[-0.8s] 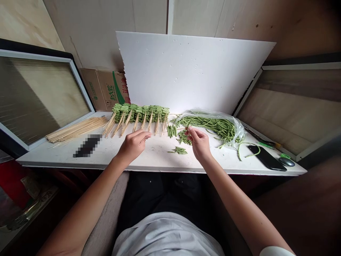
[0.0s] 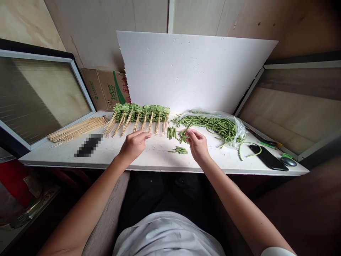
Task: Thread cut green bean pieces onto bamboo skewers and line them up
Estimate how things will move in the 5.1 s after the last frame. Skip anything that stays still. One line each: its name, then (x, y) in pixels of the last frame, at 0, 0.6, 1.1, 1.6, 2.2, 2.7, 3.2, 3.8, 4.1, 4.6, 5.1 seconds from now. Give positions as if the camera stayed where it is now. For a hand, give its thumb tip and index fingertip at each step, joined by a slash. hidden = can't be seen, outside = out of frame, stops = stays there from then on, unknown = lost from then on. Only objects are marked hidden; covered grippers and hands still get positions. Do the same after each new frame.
bamboo skewer with green bean pieces: (168, 133) (167, 134) (167, 134) (169, 135) (167, 133) (163, 133) (163, 133) (162, 128) (166, 131) (167, 132) (167, 133)
cut green bean piece: (187, 129) (185, 131) (184, 132) (182, 134) (177, 132) (170, 130) (170, 130) (170, 125) hidden hidden hidden
cut green bean piece: hidden hidden hidden hidden hidden hidden (178, 149) (182, 131) (181, 131) stops
right hand: (186, 130)/(186, 132) (184, 131)/(184, 134) (183, 132)/(182, 134) (183, 133)/(182, 136) (181, 134)/(178, 136) (179, 147)/(180, 146) (175, 149)/(174, 149) (183, 133)/(181, 133) (187, 129)/(185, 129) stops

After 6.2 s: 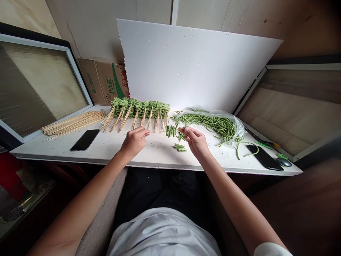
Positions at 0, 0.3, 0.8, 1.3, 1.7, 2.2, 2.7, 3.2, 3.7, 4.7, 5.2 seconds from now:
bamboo skewer with green bean pieces: (166, 131) (166, 130) (166, 130) (166, 131) (167, 131) (168, 133) (168, 134) (170, 137) (165, 134) (166, 130) (166, 130)
right hand: (185, 129)/(184, 129) (185, 129)/(184, 129) (184, 131)/(185, 128) (182, 132)/(184, 130) (181, 133)/(182, 132) (178, 135)/(180, 136) (179, 133)/(179, 133) (179, 133)/(179, 134) (184, 131)/(181, 134) (188, 128)/(185, 130) (187, 128)/(184, 130)

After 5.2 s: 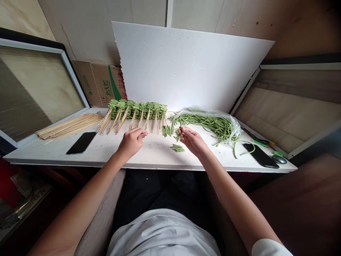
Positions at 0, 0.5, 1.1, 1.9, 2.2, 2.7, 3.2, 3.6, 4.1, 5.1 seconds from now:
bamboo skewer with green bean pieces: (163, 131) (163, 131) (164, 131) (164, 131) (164, 131) (163, 132) (163, 132) (165, 134) (159, 129) (156, 124)
cut green bean piece: (180, 130) (181, 131) (180, 131) (182, 131) (180, 132) (179, 132) (179, 132) (175, 133) (169, 126) (166, 121)
left hand: (142, 133)/(147, 135) (140, 134)/(147, 136) (138, 136)/(147, 136) (137, 136)/(147, 135) (137, 136)/(147, 136) (136, 137)/(146, 137) (136, 135)/(146, 135) (138, 136)/(148, 137) (137, 133)/(144, 134) (135, 129)/(141, 130)
right hand: (184, 128)/(180, 130) (183, 129)/(181, 130) (183, 129)/(181, 129) (183, 128)/(182, 131) (182, 128)/(181, 131) (180, 131)/(179, 133) (180, 131)/(178, 133) (177, 133)/(176, 136) (176, 140)/(173, 140) (180, 141)/(179, 142)

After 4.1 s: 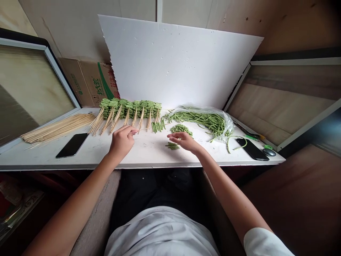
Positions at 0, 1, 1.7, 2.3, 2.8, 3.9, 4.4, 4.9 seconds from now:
bamboo skewer with green bean pieces: (153, 127) (149, 123) (158, 127) (158, 127) (158, 127) (159, 129) (160, 131) (156, 129)
cut green bean piece: hidden (175, 138) (180, 124) (179, 123) (178, 125) (177, 127) (173, 129) (170, 128)
right hand: (170, 138)/(167, 138) (175, 138)/(174, 140) (182, 122)/(178, 124) (181, 122)/(178, 124) (180, 123)/(177, 124) (178, 126)/(178, 127) (175, 129)/(176, 130) (173, 129)/(171, 129)

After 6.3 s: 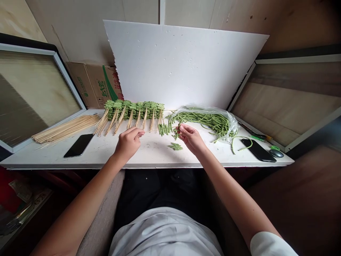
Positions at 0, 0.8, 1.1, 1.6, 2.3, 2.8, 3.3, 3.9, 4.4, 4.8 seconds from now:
right hand: (180, 127)/(179, 126) (179, 127)/(179, 127) (179, 128)/(179, 127) (181, 126)/(179, 126) (178, 128)/(176, 130) (178, 129)/(176, 132) (177, 130)/(176, 133) (175, 129)/(175, 134) (174, 130)/(174, 133) (173, 131)/(172, 133)

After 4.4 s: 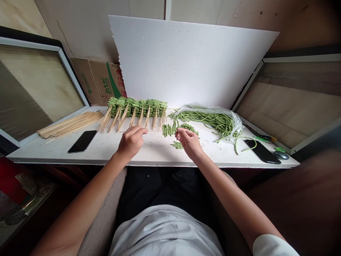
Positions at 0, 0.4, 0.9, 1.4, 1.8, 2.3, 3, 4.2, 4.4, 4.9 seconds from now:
bamboo skewer with green bean pieces: (164, 130) (164, 131) (160, 127) (160, 127) (158, 126) (163, 127) (163, 127) (162, 129) stops
cut green bean piece: (176, 128) (176, 129) (172, 122) hidden hidden hidden hidden hidden hidden hidden
cut green bean piece: hidden hidden hidden (180, 144) (182, 132) (185, 127) (177, 128) (176, 130) stops
right hand: (178, 129)/(177, 132) (177, 130)/(176, 132) (181, 129)/(179, 132) (179, 142)/(178, 144) (179, 132)/(180, 132) (187, 123)/(186, 125) (183, 127)/(181, 128) (182, 129)/(180, 130) stops

